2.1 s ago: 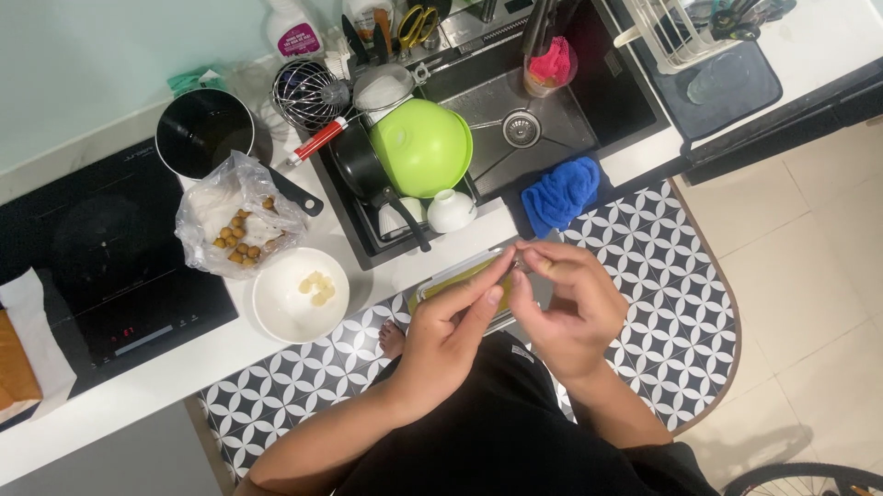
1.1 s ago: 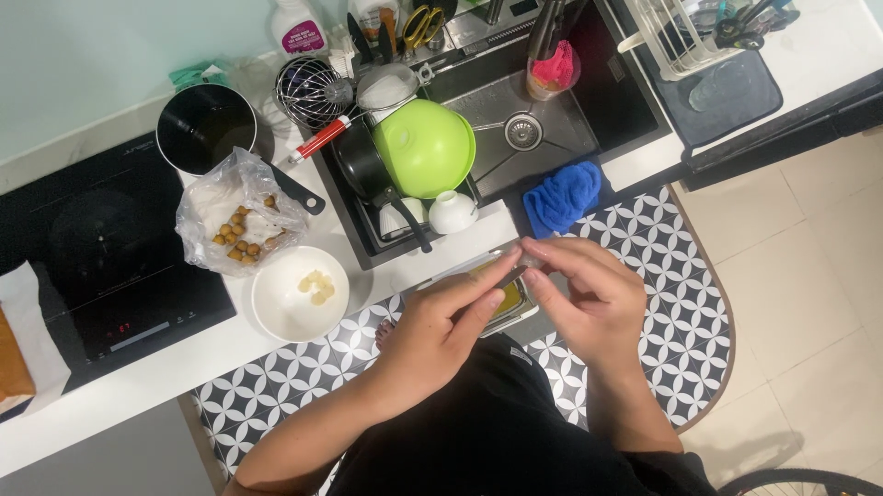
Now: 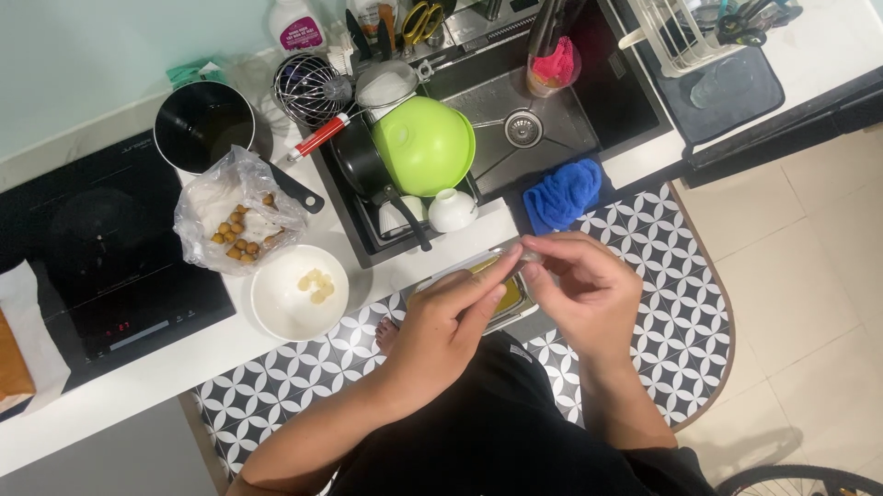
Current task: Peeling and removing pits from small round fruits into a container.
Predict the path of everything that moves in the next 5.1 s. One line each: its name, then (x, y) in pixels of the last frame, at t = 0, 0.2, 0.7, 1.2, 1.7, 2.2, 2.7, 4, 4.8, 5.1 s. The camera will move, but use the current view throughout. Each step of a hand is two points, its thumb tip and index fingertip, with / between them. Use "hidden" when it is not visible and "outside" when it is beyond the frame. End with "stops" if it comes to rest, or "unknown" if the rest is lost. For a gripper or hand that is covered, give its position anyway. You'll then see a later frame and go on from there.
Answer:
small round longan fruit: (531, 256) (526, 255) (524, 248) (528, 253) (528, 241) (534, 251) (529, 246) (520, 241) stops
left hand: (501, 292)/(517, 245) (500, 291)/(514, 245) (498, 289)/(508, 240) (503, 284)/(515, 241) (500, 277)/(510, 237) (508, 287)/(518, 241) (503, 276)/(514, 234) (500, 273)/(509, 230) (497, 281)/(509, 237) (494, 274)/(507, 239)
right hand: (529, 268)/(531, 240) (521, 266)/(529, 242) (523, 263)/(523, 235) (523, 264)/(529, 233) (528, 252)/(542, 224) (538, 263)/(537, 236) (526, 253)/(534, 229) (523, 245)/(525, 233) (525, 259)/(527, 236) (517, 261)/(524, 234)

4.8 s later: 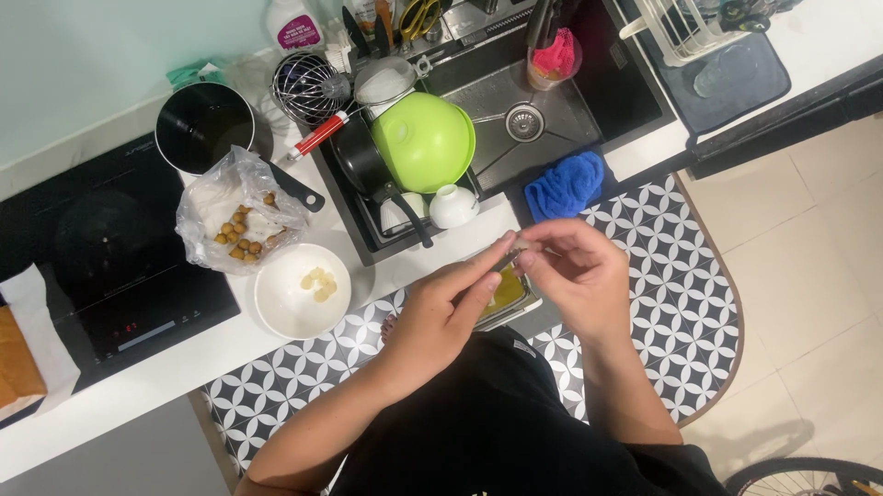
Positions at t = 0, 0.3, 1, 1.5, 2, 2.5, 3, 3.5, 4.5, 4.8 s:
small round longan fruit: (526, 247) (520, 245) (512, 256) (510, 267) (530, 255) (520, 250) (514, 248) (478, 246) hidden hidden
small metal pitting tool: (504, 262) (502, 257) (492, 267) (487, 287) (516, 269) (508, 257) (499, 254) hidden hidden hidden
left hand: (497, 279)/(509, 234) (493, 272)/(507, 236) (487, 281)/(489, 242) (485, 301)/(490, 275) (510, 286)/(520, 250) (499, 283)/(509, 237) (494, 269)/(503, 233) (477, 293)/(470, 296) (260, 382)/(262, 409) (238, 369)/(240, 396)
right hand: (526, 256)/(527, 233) (517, 258)/(524, 231) (523, 264)/(512, 244) (518, 274)/(511, 266) (529, 256)/(526, 242) (517, 256)/(521, 239) (526, 252)/(526, 245) (494, 251)/(479, 230) (262, 250)/(260, 245) (238, 252)/(241, 197)

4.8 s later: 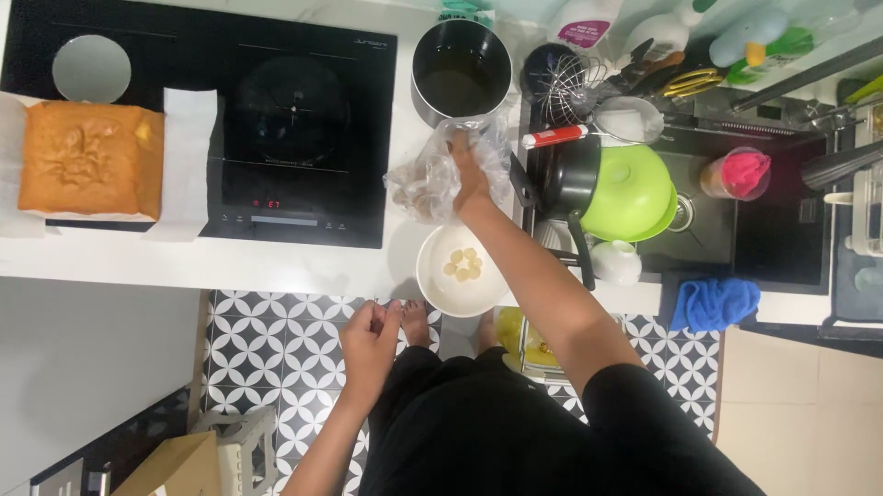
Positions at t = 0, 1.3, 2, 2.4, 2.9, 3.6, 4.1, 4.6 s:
small round longan fruit: hidden (699, 347) (781, 383) (769, 380) (757, 378) (736, 379) (754, 388) (767, 395)
small metal pitting tool: hidden (701, 363) (772, 391) (789, 374) (695, 370) (760, 393) (753, 392) (759, 401)
left hand: (397, 304)/(386, 330) (678, 380)/(712, 341) (760, 404)/(789, 377) (765, 385)/(793, 356) (689, 383)/(695, 364) (738, 402)/(780, 379) (717, 400)/(771, 380) (731, 404)/(782, 388)
right hand: (417, 186)/(443, 136) (690, 364)/(705, 336) (762, 388)/(795, 383) (764, 391)/(789, 384) (756, 392)/(762, 369) (730, 391)/(742, 370) (762, 399)/(749, 367) (786, 399)/(761, 365)

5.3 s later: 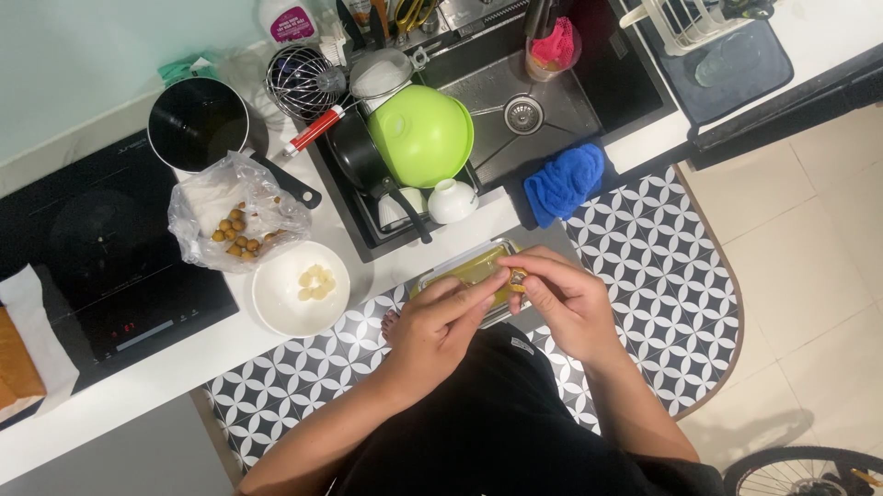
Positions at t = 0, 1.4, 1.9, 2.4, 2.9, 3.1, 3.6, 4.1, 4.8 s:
small round longan fruit: (517, 280) (538, 275) (539, 272) (530, 278) (528, 274) (529, 274) (527, 279) (535, 258) (532, 262)
small metal pitting tool: (502, 291) (522, 287) (522, 286) (517, 287) (515, 280) (512, 278) hidden hidden (518, 276)
left hand: (485, 304)/(503, 269) (510, 303)/(528, 261) (502, 307)/(528, 265) (502, 298)/(524, 261) (504, 298)/(519, 259) (502, 294)/(518, 256) (494, 295)/(515, 259) (479, 289)/(471, 293) (510, 293)/(527, 249)
right hand: (524, 282)/(503, 259) (538, 285)/(544, 263) (540, 284)/(539, 261) (536, 280)/(522, 258) (525, 285)/(526, 256) (528, 286)/(524, 253) (535, 286)/(531, 248) (542, 268)/(540, 246) (534, 276)/(540, 252)

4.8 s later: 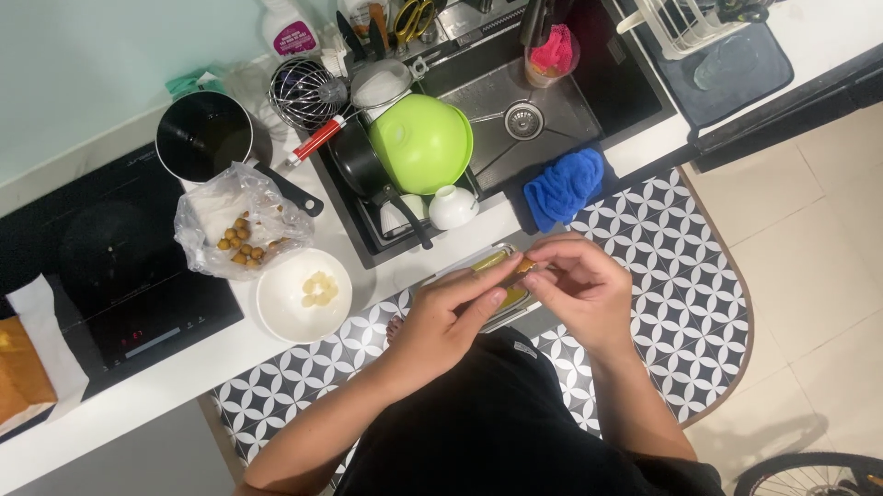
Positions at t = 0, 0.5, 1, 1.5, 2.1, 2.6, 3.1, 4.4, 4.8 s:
small round longan fruit: (527, 266) (525, 266) (527, 257) (528, 259) (516, 263) (514, 253) (518, 259) (508, 258) (513, 245)
small metal pitting tool: (512, 280) (509, 270) (506, 270) (503, 270) (500, 271) (494, 263) (502, 267) (496, 269) (495, 261)
left hand: (504, 297)/(520, 253) (501, 286)/(513, 246) (472, 285)/(480, 263) (494, 290)/(505, 245) (487, 294)/(502, 247) (488, 282)/(498, 238) (492, 290)/(501, 249) (488, 286)/(497, 244) (489, 283)/(496, 235)
right hand: (530, 280)/(534, 256) (524, 271)/(532, 253) (533, 257)/(530, 244) (543, 263)/(533, 243) (511, 277)/(513, 249) (518, 265)/(524, 237) (511, 267)/(518, 242) (508, 267)/(509, 246) (518, 254)/(526, 234)

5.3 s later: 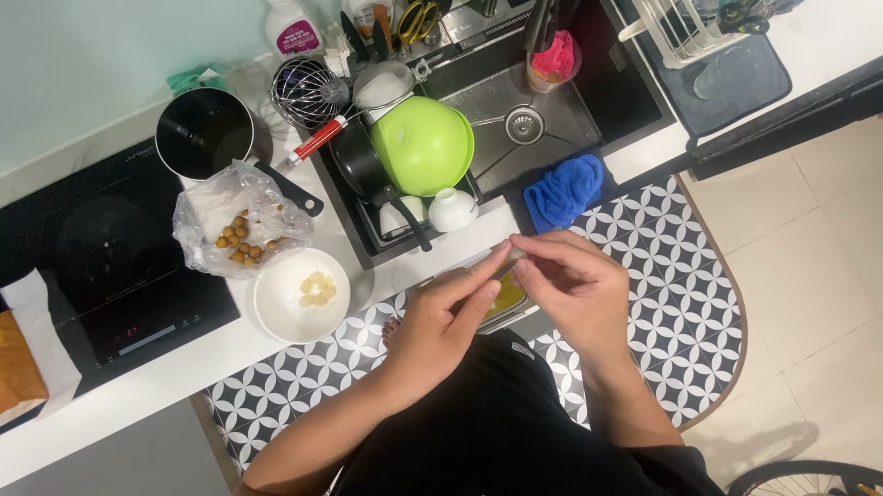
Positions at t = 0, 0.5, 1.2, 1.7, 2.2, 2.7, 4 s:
small metal pitting tool: (504, 269) (500, 264) (502, 268) (504, 272) (501, 267) (506, 282) (482, 302)
left hand: (498, 288)/(506, 243) (491, 285)/(502, 249) (491, 290)/(501, 253) (500, 292)/(506, 248) (491, 286)/(500, 252) (495, 303)/(508, 261) (480, 316)/(489, 291)
right hand: (520, 266)/(515, 240) (516, 263)/(525, 239) (513, 270)/(518, 248) (521, 270)/(516, 243) (517, 268)/(514, 248) (523, 276)/(523, 258) (528, 258)/(519, 247)

